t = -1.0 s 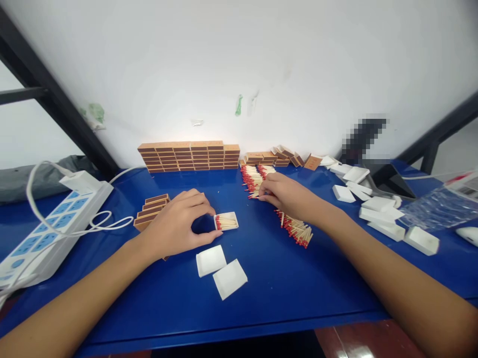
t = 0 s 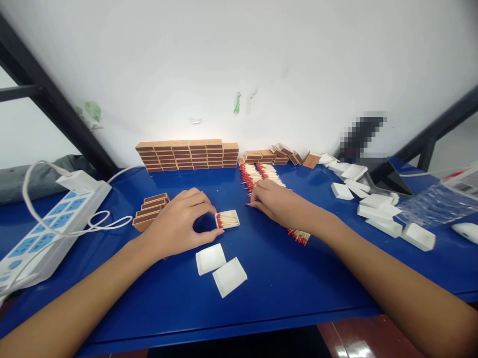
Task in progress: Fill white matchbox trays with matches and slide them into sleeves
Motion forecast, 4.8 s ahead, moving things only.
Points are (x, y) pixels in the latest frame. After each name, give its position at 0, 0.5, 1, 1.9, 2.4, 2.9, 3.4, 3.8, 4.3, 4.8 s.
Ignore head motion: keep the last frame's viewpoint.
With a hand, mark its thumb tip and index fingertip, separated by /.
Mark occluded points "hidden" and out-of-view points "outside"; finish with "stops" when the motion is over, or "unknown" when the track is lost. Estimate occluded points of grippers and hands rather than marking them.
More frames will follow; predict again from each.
small bunch of red-tipped matches: (252, 206) (229, 220) hidden hidden hidden hidden hidden hidden hidden hidden
small bunch of red-tipped matches: hidden hidden hidden (254, 195) (252, 201) (228, 218) hidden hidden hidden hidden
right hand: (251, 202)/(254, 206) (230, 220)/(235, 227) (255, 195)/(255, 200) (260, 195)/(260, 198) (255, 197)/(255, 202) (233, 214)/(233, 220) (246, 201)/(245, 206) (258, 194)/(255, 197) (257, 195)/(255, 196) (260, 191)/(254, 196)

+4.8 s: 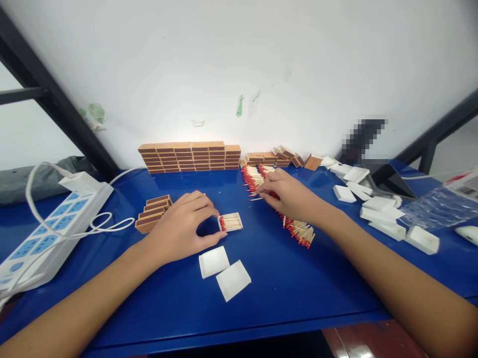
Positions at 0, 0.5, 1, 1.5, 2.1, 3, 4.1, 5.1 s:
small bunch of red-tipped matches: (256, 196) (256, 198) (256, 203) (252, 203) (232, 218) hidden hidden hidden
small bunch of red-tipped matches: hidden hidden hidden hidden hidden (255, 198) (253, 206) (232, 220)
right hand: (262, 193)/(256, 198) (260, 198)/(252, 202) (259, 199)/(259, 204) (254, 200)/(256, 205) (234, 214)/(235, 220) (258, 195)/(263, 201) (257, 203)/(261, 209) (236, 221)/(236, 224)

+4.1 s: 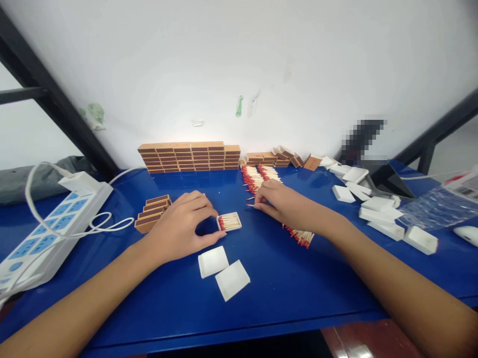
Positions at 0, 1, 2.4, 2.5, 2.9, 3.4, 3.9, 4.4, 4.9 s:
small bunch of red-tipped matches: (252, 206) (232, 220) (236, 214) (235, 215) (232, 219) (230, 220) hidden hidden hidden
right hand: (257, 203)/(260, 209) (235, 221)/(235, 224) (243, 214)/(243, 216) (243, 214)/(242, 217) (238, 216)/(236, 219) (235, 217)/(235, 220) (263, 192)/(263, 196) (263, 196)/(265, 203) (265, 196)/(263, 200)

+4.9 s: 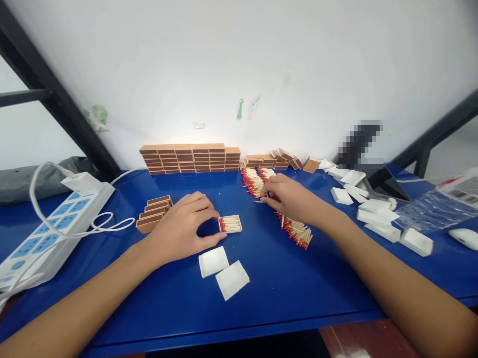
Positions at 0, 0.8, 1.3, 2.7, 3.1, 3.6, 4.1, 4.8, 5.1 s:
white matchbox tray with matches: (230, 225) (230, 225) (230, 225) (231, 225) (228, 223) (237, 209) (235, 205) stops
brown matchbox sleeve: hidden hidden hidden hidden (170, 247) (170, 247) (170, 247) (171, 244) (182, 229)
small bunch of red-tipped matches: (260, 202) (261, 205) (257, 209) (232, 223) hidden hidden hidden hidden hidden
left hand: (225, 233)/(222, 221) (225, 232)/(222, 222) (225, 233)/(222, 222) (227, 233)/(222, 224) (217, 221)/(213, 208) (206, 215)/(202, 198) (202, 212)/(201, 198) (179, 237)/(150, 231) (184, 241)/(173, 233)
right hand: (264, 197)/(263, 202) (263, 202)/(262, 205) (257, 208)/(258, 208) (239, 224)/(241, 229) (235, 235)/(231, 217) (243, 219)/(243, 210) (241, 214)/(242, 206) stops

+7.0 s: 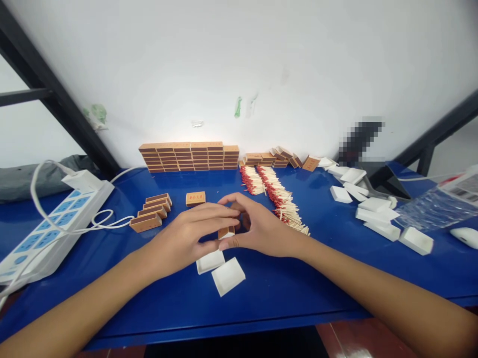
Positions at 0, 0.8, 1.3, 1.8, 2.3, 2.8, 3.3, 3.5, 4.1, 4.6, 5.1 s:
brown matchbox sleeve: (226, 229) (195, 193) stops
white matchbox tray: (210, 261) (210, 261) (210, 261) (210, 261) (210, 261) (213, 253) (218, 228) (219, 228) (227, 224) stops
white matchbox tray: (229, 276) (229, 276) (229, 276) (229, 276) (229, 276) (215, 287) (176, 307) stops
small bunch of red-tipped matches: hidden hidden hidden hidden hidden hidden (259, 192) (259, 193) (235, 211) (229, 226) (225, 231)
left hand: (226, 240)/(241, 223) (203, 205)/(202, 185) (177, 198)/(171, 177) (170, 198)/(168, 195) (186, 194)/(184, 189) (217, 276)/(222, 237) (221, 236)/(219, 224) (220, 238)/(218, 220) (226, 233)/(222, 221) (226, 232)/(222, 222) (225, 237)/(220, 221)
right hand: (218, 249)/(220, 212) (238, 201)/(237, 193) (244, 200)/(242, 197) (252, 191)/(251, 195) (288, 170)/(288, 174) (262, 191)/(262, 195) (262, 192)/(260, 193) (261, 191)/(261, 196) (237, 210)/(240, 214) (230, 223)/(233, 228) (233, 229)/(237, 234)

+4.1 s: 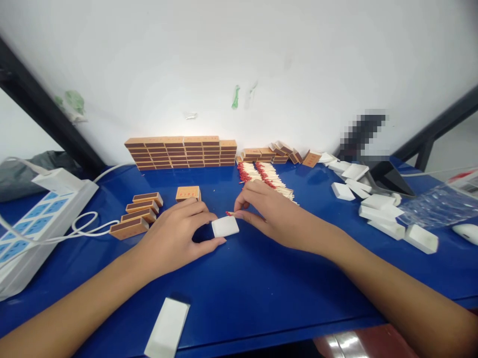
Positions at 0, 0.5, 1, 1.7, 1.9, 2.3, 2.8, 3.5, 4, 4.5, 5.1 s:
small bunch of red-tipped matches: (233, 214) (227, 230) (223, 236) (221, 234) (222, 237) (225, 241) (223, 239) (223, 239) (223, 239) (223, 239) (223, 233)
small bunch of red-tipped matches: hidden hidden hidden hidden hidden hidden hidden (250, 207) (250, 206) (249, 206) (228, 221)
left hand: (223, 237)/(219, 224) (223, 236)/(218, 225) (223, 243)/(217, 225) (218, 241)/(214, 222) (220, 242)/(216, 225) (220, 245)/(219, 229) (220, 247)/(219, 231) (219, 242)/(217, 228) (219, 242)/(218, 227) (219, 243)/(217, 228) (221, 238)/(216, 222)
right hand: (235, 212)/(238, 216) (227, 226)/(231, 232) (231, 233)/(235, 238) (232, 229)/(228, 232) (234, 226)/(230, 232) (261, 190)/(259, 190) (258, 190)/(258, 195) (258, 191)/(259, 197) (250, 202)/(252, 205) (250, 206)/(252, 206) (232, 219)/(236, 221)

